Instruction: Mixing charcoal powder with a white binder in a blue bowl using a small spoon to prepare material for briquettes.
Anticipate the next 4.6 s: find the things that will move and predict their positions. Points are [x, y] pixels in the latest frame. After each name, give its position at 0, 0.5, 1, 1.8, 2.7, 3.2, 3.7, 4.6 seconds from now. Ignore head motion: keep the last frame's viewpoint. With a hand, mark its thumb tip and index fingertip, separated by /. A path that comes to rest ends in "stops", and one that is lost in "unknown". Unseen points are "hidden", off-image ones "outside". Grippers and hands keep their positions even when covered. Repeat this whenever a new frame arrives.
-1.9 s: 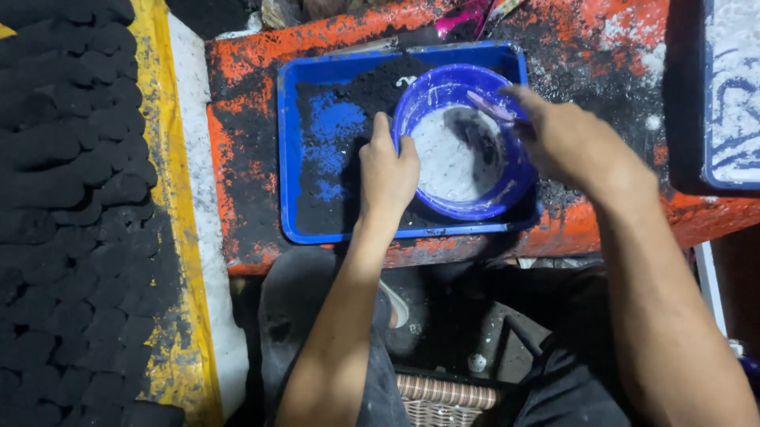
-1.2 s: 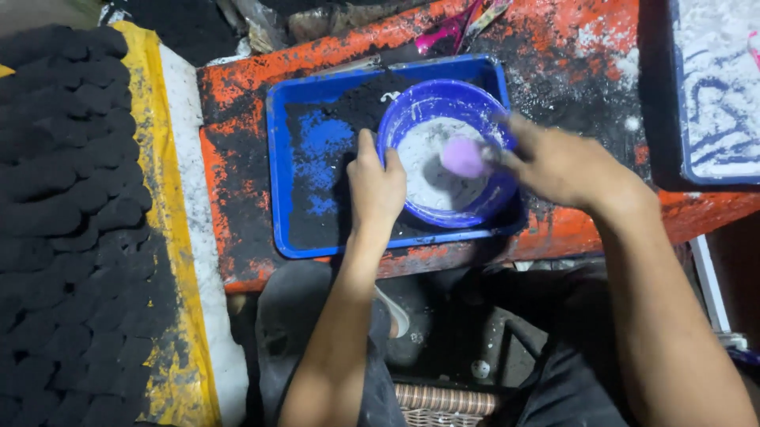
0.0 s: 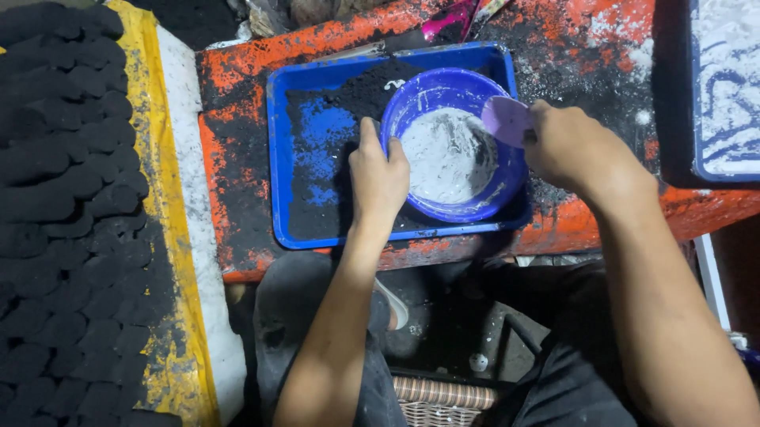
round blue plastic bowl: [455, 145] [452, 144] [452, 145] [453, 143] [452, 143] [454, 143] [442, 131] [440, 142]
lilac plastic spoon: [522, 127] [458, 121] [504, 157] [456, 170] [480, 126] [522, 141] [457, 99] [505, 164]
left hand: [389, 138]/[365, 116] [392, 142]/[367, 121] [392, 143]/[371, 122] [393, 138]/[376, 121] [390, 140]/[378, 127] [391, 136]/[389, 137] [391, 141]/[376, 120] [387, 149]/[374, 128]
right hand: [541, 137]/[538, 133] [478, 131]/[471, 113] [514, 161]/[520, 173] [470, 176]/[467, 177] [495, 142]/[497, 135] [544, 148]/[537, 155] [467, 108]/[451, 87] [505, 169]/[523, 173]

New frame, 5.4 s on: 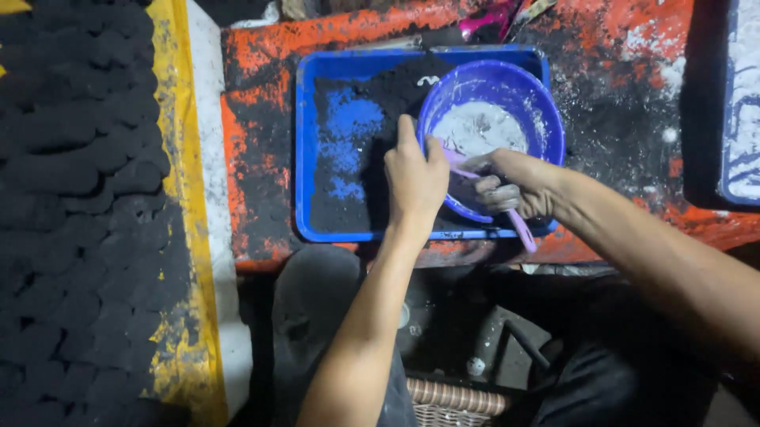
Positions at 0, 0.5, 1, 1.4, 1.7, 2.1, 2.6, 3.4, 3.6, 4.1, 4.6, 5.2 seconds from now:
lilac plastic spoon: [475, 176] [499, 99] [527, 125] [530, 169] [534, 168] [517, 181] [503, 169] [537, 113] [493, 93] [536, 122] [511, 159] [511, 97]
right hand: [462, 159]/[492, 174] [526, 105]/[512, 102] [534, 140]/[532, 147] [539, 171]/[556, 189] [531, 176]/[539, 185] [519, 203]/[506, 203] [496, 167]/[491, 168] [550, 133]/[548, 92] [521, 113]/[498, 89] [535, 130]/[533, 121] [529, 179]/[520, 158] [532, 120]/[524, 102]

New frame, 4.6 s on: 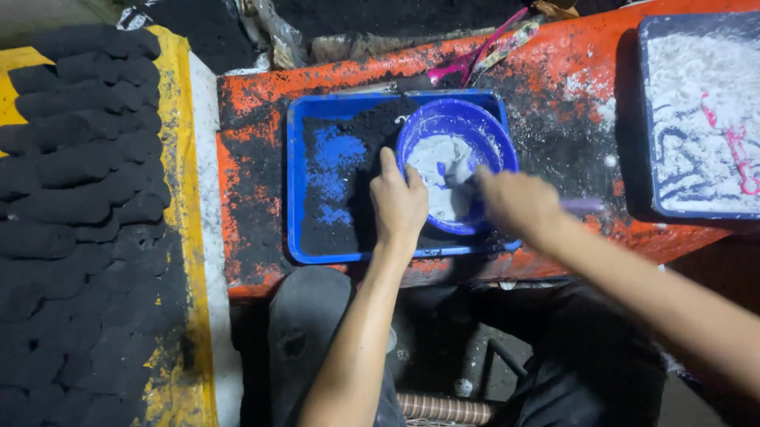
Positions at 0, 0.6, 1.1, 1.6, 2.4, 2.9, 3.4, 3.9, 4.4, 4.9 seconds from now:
lilac plastic spoon: [477, 184] [472, 132] [479, 141] [439, 140] [479, 185] [502, 170] [492, 163] [490, 164] [495, 164] [449, 143]
right hand: [494, 201]/[485, 183] [491, 151]/[483, 136] [477, 157]/[491, 157] [449, 159]/[444, 157] [492, 191]/[481, 179] [501, 168]/[518, 181] [485, 171]/[517, 169] [495, 179]/[488, 153] [494, 178]/[488, 142] [484, 150]/[455, 136]

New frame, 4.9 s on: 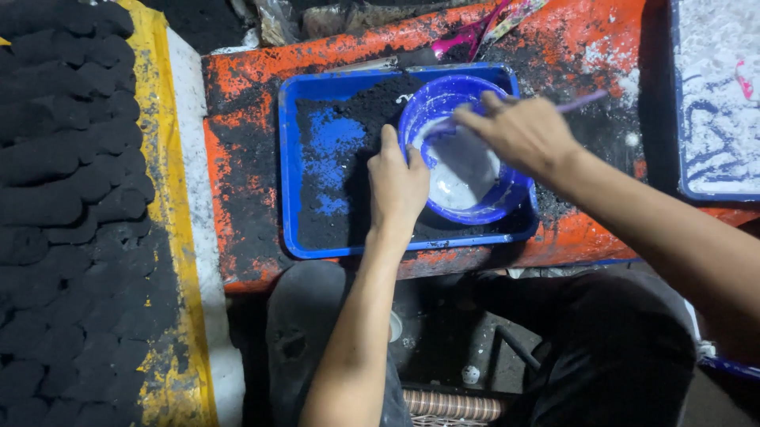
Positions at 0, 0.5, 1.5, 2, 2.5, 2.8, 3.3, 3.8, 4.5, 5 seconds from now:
lilac plastic spoon: [457, 123] [503, 131] [491, 213] [533, 109] [488, 121] [518, 165] [470, 201] [522, 136] [439, 138] [478, 183]
left hand: [408, 150]/[389, 130] [413, 155]/[399, 133] [417, 147]/[403, 125] [409, 154]/[395, 132] [407, 151]/[398, 131] [409, 156]/[395, 134] [410, 151]/[397, 129] [415, 134]/[392, 125] stops
right hand: [496, 131]/[463, 116] [501, 142]/[505, 147] [470, 200]/[489, 211] [531, 132]/[530, 114] [508, 136]/[494, 112] [506, 171]/[523, 179] [456, 200]/[474, 212] [518, 145]/[513, 135] [468, 140]/[460, 133] [486, 187]/[495, 194]

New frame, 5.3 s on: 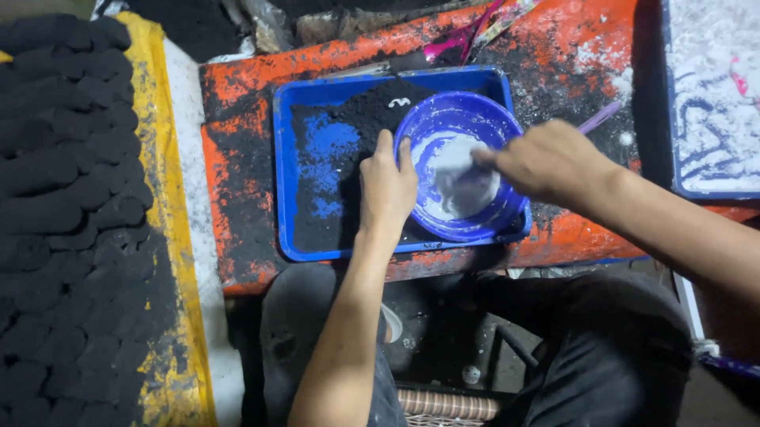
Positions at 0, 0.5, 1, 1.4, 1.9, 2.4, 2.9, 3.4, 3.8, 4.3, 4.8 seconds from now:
round blue plastic bowl: [461, 166] [457, 165] [457, 169] [458, 170] [463, 168] [455, 159] [500, 173] [507, 176] [481, 171] [459, 166] [457, 165]
lilac plastic spoon: [499, 164] [479, 128] [504, 196] [496, 208] [518, 163] [576, 113] [597, 94] [600, 103] [572, 107] [535, 127] [535, 137]
left hand: [404, 142]/[395, 138] [407, 146]/[401, 139] [401, 147]/[394, 136] [404, 147]/[394, 137] [480, 164]/[472, 118] [491, 190]/[481, 151] [557, 122]/[535, 144] [585, 161]/[541, 170] [506, 173]/[505, 144] [488, 203]/[471, 168] [482, 203]/[467, 168]
right hand: [503, 167]/[502, 166] [499, 139]/[484, 124] [511, 200]/[524, 204] [491, 214]/[492, 223] [528, 159]/[531, 160] [586, 127]/[588, 109] [597, 116]/[598, 94] [606, 115]/[602, 98] [574, 128]/[577, 102] [555, 141]/[550, 114] [544, 145]/[543, 112]

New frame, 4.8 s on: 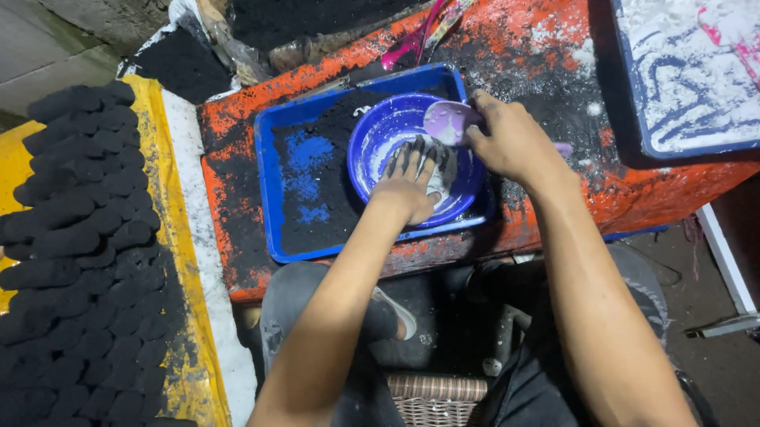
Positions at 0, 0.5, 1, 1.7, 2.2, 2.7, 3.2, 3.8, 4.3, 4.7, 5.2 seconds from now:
round blue plastic bowl: [416, 161] [417, 162] [417, 164] [415, 162] [420, 166] [412, 158] [410, 148] [405, 148] [404, 150] [403, 150] [417, 146]
lilac plastic spoon: [463, 126] [461, 127] [455, 126] [468, 117] [474, 113] [472, 110] [484, 94] [475, 94] [471, 98] [469, 99] [479, 94]
left hand: [440, 193]/[428, 163] [435, 173]/[421, 163] [455, 180]/[424, 179] [454, 194]/[426, 149] [440, 136]/[435, 157] [440, 130]/[437, 149] [456, 164]/[429, 129] [453, 163]/[430, 133] [451, 165]/[430, 137] [453, 166]/[432, 139] [423, 80]/[446, 111]
right hand: [468, 132]/[469, 101] [458, 140]/[467, 136] [463, 155]/[465, 108] [473, 132]/[477, 96] [480, 128]/[484, 97] [475, 127]/[481, 95] [483, 108]/[494, 70] [478, 108]/[493, 66] [472, 110]/[489, 71] [473, 113]/[489, 72] [482, 107]/[486, 79]

